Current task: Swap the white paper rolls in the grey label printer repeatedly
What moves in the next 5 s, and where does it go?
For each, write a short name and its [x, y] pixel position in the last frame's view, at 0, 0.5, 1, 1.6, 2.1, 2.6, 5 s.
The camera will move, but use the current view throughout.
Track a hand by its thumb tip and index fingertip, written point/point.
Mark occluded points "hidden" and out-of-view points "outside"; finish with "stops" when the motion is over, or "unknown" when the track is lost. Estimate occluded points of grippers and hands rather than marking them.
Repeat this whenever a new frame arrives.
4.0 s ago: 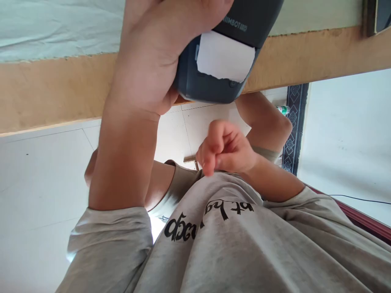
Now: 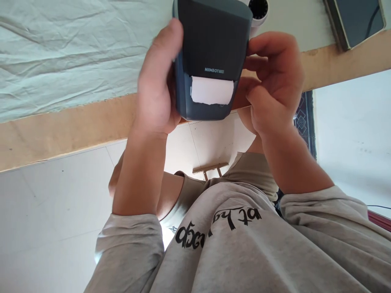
white paper roll with narrow core: [212, 90] [215, 90] [213, 76] [212, 58] [214, 58] [345, 46] hidden
left hand: [179, 25]/[224, 28] [171, 24]/[200, 16] unknown
right hand: [246, 93]/[251, 55] [241, 85]/[252, 50] unknown

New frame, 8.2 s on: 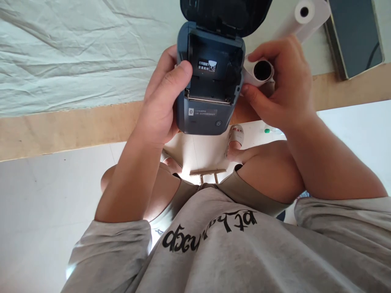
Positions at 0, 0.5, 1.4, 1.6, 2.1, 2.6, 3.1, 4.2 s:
white paper roll with wide black core: [258, 73] [260, 72] [258, 73] [296, 39] [223, 55] [212, 80] [213, 87] [209, 106]
left hand: [191, 57]/[200, 55] [191, 54]/[202, 54] [191, 57]/[201, 56] [191, 58]/[199, 57] [197, 64]/[201, 49] [188, 55]/[210, 60] [209, 107]/[204, 52] [180, 46]/[206, 37]
right hand: [247, 93]/[247, 64] [253, 93]/[252, 56] [252, 91]/[247, 61] unknown

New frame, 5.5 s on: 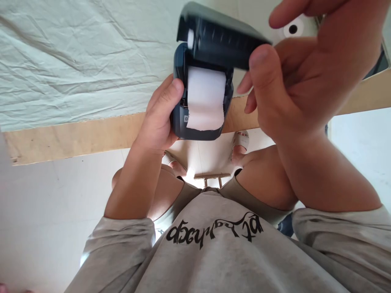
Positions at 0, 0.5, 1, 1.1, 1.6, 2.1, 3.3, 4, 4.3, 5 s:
grey label printer: [203, 91] [206, 101] [199, 94] [198, 94] [199, 94] [199, 93] [200, 94] [199, 93] [199, 95] [197, 97]
white paper roll with narrow core: [292, 29] [292, 29] [292, 29] [292, 29] [292, 29] [292, 29] [288, 61] [293, 53] [271, 65] [201, 107]
white paper roll with wide black core: hidden [210, 101] [264, 61] [283, 47] [247, 74] [238, 75] [238, 75] [238, 75] [238, 75] hidden
right hand: [269, 48]/[258, 47] [219, 105]/[218, 96] unknown

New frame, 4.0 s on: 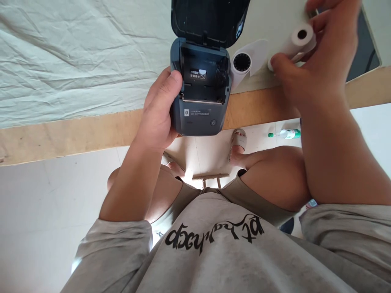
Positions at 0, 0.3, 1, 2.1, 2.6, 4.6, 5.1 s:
grey label printer: [200, 86] [200, 87] [198, 88] [202, 91] [202, 93] [207, 96] [203, 98]
white paper roll with narrow core: [293, 46] [273, 57] [203, 94] [202, 125] [202, 129] [210, 93] [218, 93]
left hand: [171, 70]/[195, 70] [182, 79]/[194, 71] [182, 85]/[194, 72] [195, 104]/[196, 71] [196, 108]/[194, 69] [192, 75]/[211, 82] [186, 79]/[204, 70]

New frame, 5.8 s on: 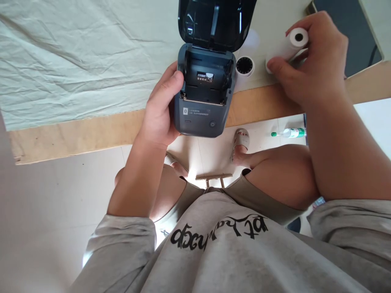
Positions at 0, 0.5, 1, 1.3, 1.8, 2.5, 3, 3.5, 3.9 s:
white paper roll with wide black core: [243, 70] [242, 70] [246, 79] [245, 79] [264, 64] [215, 68] [209, 84] [209, 94] [211, 115]
left hand: [181, 70]/[199, 64] [188, 67]/[200, 57] [188, 71]/[200, 58] [187, 71]/[201, 60] [185, 67]/[199, 58] [187, 67]/[204, 63] [188, 66]/[208, 70] [209, 101]/[205, 68] [209, 105]/[205, 76]
right hand: [268, 71]/[283, 37] [243, 89]/[240, 56] [244, 96]/[243, 75] [243, 96]/[238, 77] [247, 92]/[250, 49] [217, 82]/[218, 56] [224, 81]/[222, 86] [253, 71]/[243, 47] [235, 93]/[231, 49]

